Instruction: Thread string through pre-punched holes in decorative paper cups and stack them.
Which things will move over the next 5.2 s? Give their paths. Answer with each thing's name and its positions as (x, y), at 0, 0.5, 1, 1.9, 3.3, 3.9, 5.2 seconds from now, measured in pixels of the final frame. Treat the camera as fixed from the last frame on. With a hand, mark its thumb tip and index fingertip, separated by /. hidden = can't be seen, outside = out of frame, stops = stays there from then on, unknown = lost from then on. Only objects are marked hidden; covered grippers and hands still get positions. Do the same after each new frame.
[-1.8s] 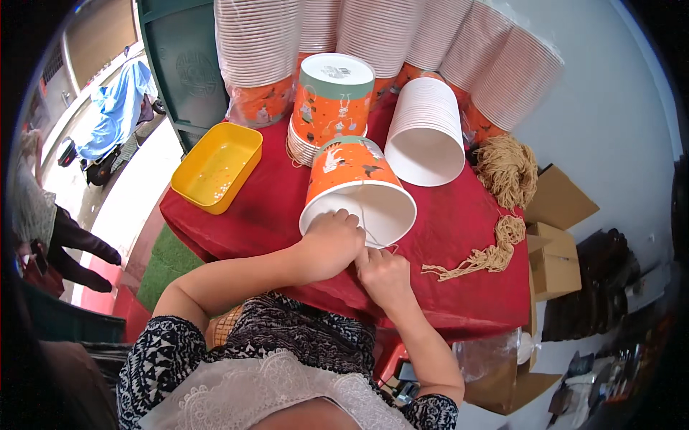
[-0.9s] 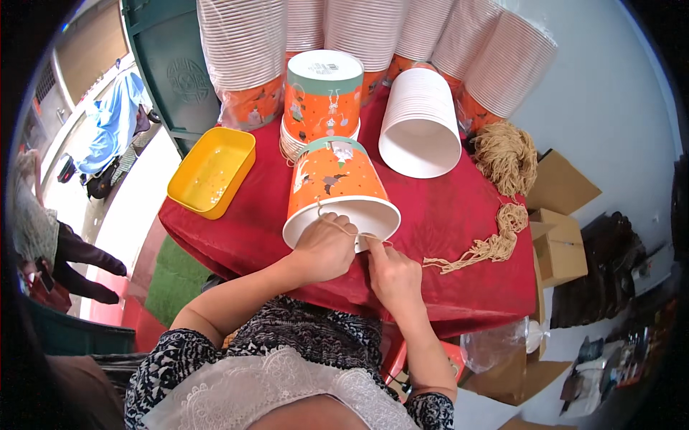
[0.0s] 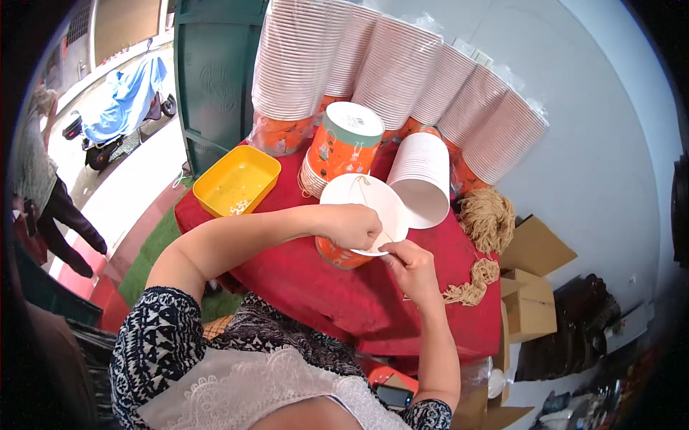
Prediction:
orange decorated paper cup: (361, 215) (365, 219) (344, 234) (342, 236) (342, 239) (347, 236) (348, 235)
piece of tan string: (372, 213) (373, 223) (344, 260) (338, 264) (307, 295) (320, 293) (327, 293)
left hand: (366, 243)/(359, 243) (356, 250)/(351, 246) (332, 284)/(337, 278) (346, 279)/(340, 280) (345, 285)/(342, 284) (348, 282)/(344, 278) (345, 285)/(349, 281)
right hand: (384, 255)/(384, 248) (383, 264)/(384, 259) (361, 288)/(362, 280) (361, 288)/(360, 280) (361, 289)/(365, 278) (356, 285)/(359, 283) (362, 286)/(364, 278)

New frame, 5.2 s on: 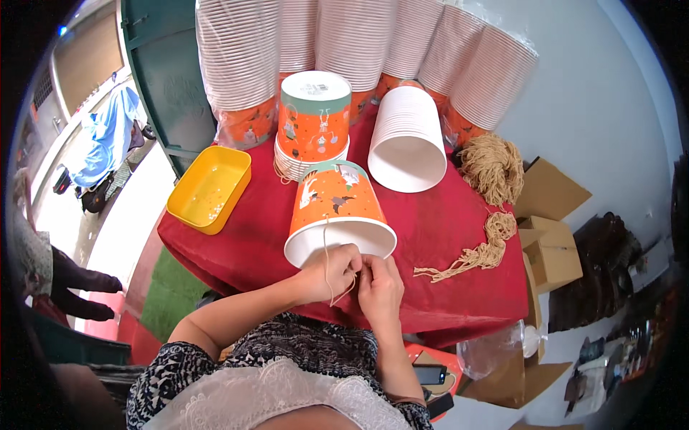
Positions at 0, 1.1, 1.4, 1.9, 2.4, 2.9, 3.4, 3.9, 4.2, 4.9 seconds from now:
piece of tan string: (328, 283) (318, 293) (318, 291) (315, 292) (313, 287) (311, 288) (319, 292) (337, 293) (337, 293) (332, 289)
left hand: (347, 270)/(350, 265) (344, 275)/(346, 267) (345, 275)/(346, 266) (335, 271)/(336, 268) (334, 264)/(331, 263) (354, 268)/(349, 271) stops
right hand: (365, 267)/(365, 259) (363, 268)/(360, 255) (360, 269)/(360, 258) (360, 273)/(361, 270) (363, 281)/(364, 277) (364, 284)/(366, 276) (368, 279)/(369, 275) (370, 276)/(367, 273) (372, 275)/(371, 275) (379, 282)/(382, 286)

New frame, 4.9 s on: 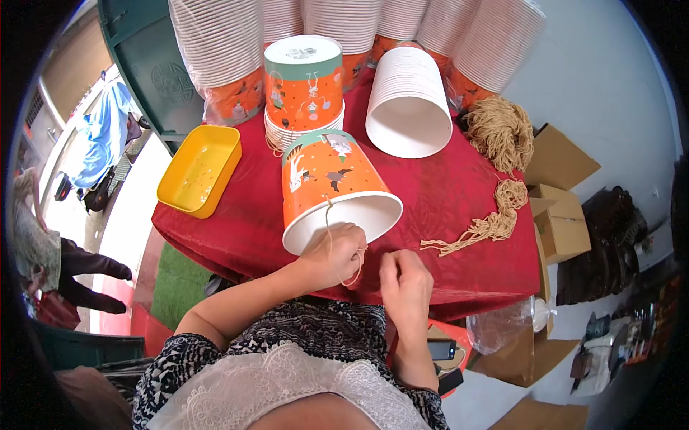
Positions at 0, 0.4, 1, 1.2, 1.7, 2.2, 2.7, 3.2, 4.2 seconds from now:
piece of tan string: (334, 267) (351, 274) (340, 251) (337, 247) (334, 249) (327, 245) (326, 246) (327, 248) (324, 254)
right hand: (384, 259)/(388, 263) (384, 265)/(388, 267) (366, 251)/(371, 239) (366, 250)/(370, 240) (362, 246)/(362, 244) (362, 244)/(362, 245) (360, 246)/(366, 241) (357, 250)/(359, 241) (361, 246)/(359, 246)

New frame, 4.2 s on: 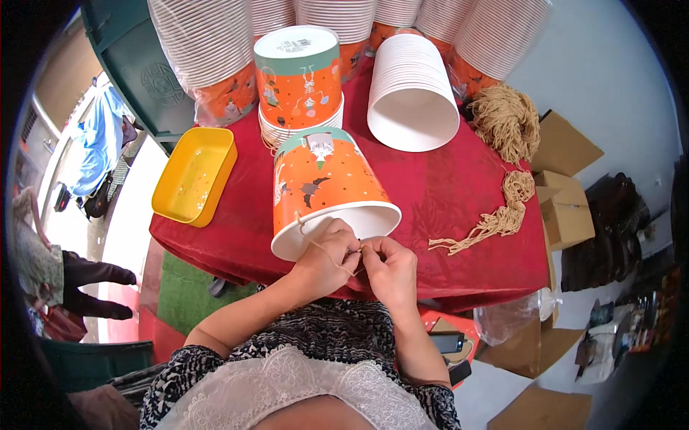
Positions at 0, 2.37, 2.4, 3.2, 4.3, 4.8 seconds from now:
orange decorated paper cup: (331, 192) (335, 199) (336, 200) (287, 183) (268, 119) (207, 79)
piece of tan string: (328, 256) (418, 94) (419, 92) (434, 154) hidden (232, 179)
left hand: (354, 252)/(352, 250) (309, 258)/(285, 152) (309, 260)/(286, 154) (273, 244)/(230, 135) (175, 114)/(201, 79) (142, 102)/(156, 75)
right hand: (367, 246)/(364, 246) (424, 73)/(421, 82) (421, 66)/(417, 82) (417, 59)/(398, 63) (370, 123)/(359, 149) (235, 182)/(231, 187)

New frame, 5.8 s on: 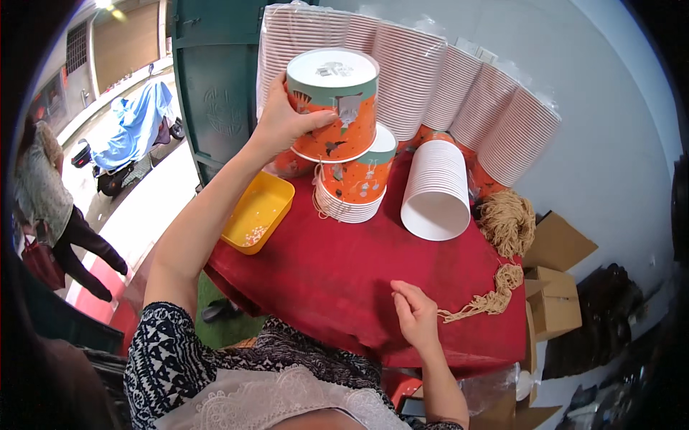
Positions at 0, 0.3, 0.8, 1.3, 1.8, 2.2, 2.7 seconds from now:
orange decorated paper cup: (333, 105) (327, 104) (321, 109) (326, 115) (352, 112) (363, 110) (365, 129)
piece of tan string: (319, 173) (311, 170) (306, 178) (314, 182) (336, 182) (340, 166) (343, 181)
left hand: (334, 116)/(296, 72) (329, 114)/(290, 68) (321, 118)/(285, 77) (325, 126)/(292, 79) (352, 125)/(314, 75) (363, 122)/(332, 72) (369, 136)/(344, 94)
right hand: (399, 295)/(395, 284) (385, 272)/(379, 261) (370, 264)/(367, 256) (377, 239)/(372, 231) (346, 214)/(347, 191) (373, 249)/(366, 240) (386, 308)/(377, 300)

